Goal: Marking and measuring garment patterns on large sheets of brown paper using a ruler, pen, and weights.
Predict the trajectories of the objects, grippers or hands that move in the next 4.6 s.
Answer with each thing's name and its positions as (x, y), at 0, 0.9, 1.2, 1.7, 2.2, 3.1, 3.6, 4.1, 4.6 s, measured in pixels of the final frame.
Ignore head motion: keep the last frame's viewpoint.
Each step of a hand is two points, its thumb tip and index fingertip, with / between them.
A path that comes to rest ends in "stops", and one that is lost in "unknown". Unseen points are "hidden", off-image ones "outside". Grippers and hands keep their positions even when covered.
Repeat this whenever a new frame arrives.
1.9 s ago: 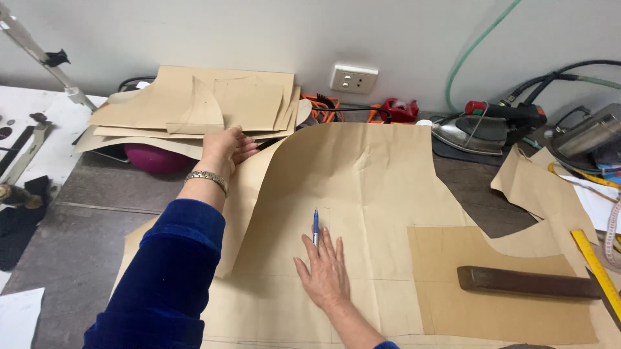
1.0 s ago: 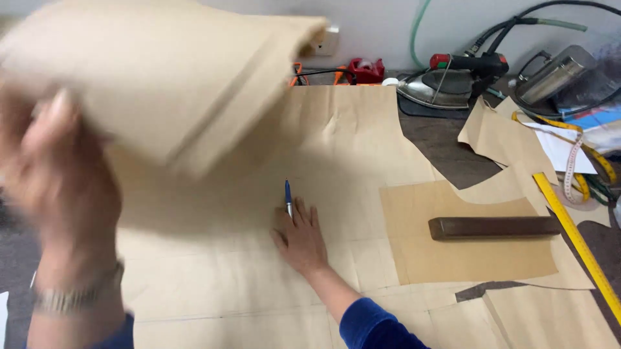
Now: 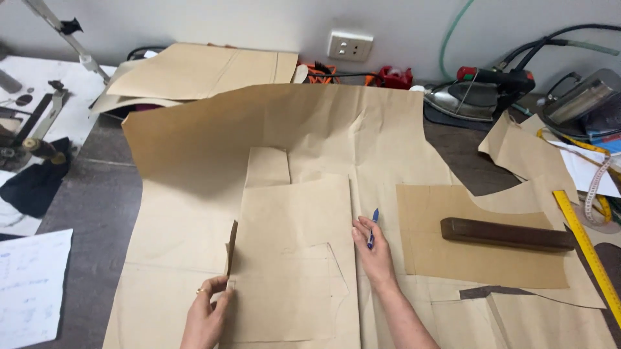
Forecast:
folded brown paper pattern: (291, 254) (286, 265) (288, 264) (295, 264) (327, 254) (290, 269) (280, 270) (267, 278) (267, 258)
blue pen: (373, 229) (370, 261) (367, 266) (370, 266) (373, 267) (378, 268) (365, 271) (335, 273) (397, 252)
left hand: (230, 286)/(230, 282) (220, 301)/(226, 287) (225, 299)/(232, 291) (233, 293)/(244, 288) (349, 329)/(360, 313) (236, 300)/(223, 274) outside/(270, 292) outside/(281, 297) outside/(206, 316)
right hand: (356, 231)/(358, 219) (349, 271)/(353, 255) (348, 276)/(350, 261) (346, 279)/(351, 261) (357, 270)/(346, 260) (350, 279)/(358, 260) (340, 284)/(347, 263) (310, 295)/(314, 269) (380, 255)/(378, 246)

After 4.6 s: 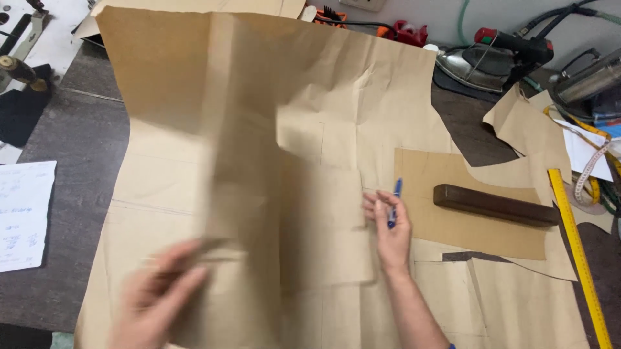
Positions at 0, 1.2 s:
folded brown paper pattern: (267, 194) (253, 197)
blue pen: (395, 203) (475, 146)
left hand: (199, 273)/(203, 242) (299, 265)/(280, 227)
right hand: (378, 204)/(377, 196) (462, 161)/(456, 157)

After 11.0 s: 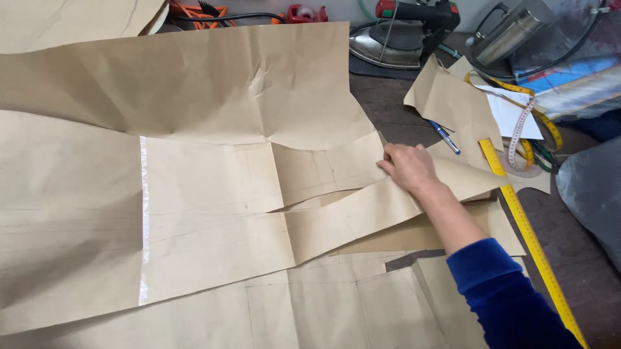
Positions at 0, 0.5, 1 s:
right hand: (379, 162)/(388, 164) (373, 163)/(377, 148) (369, 165)/(373, 152)

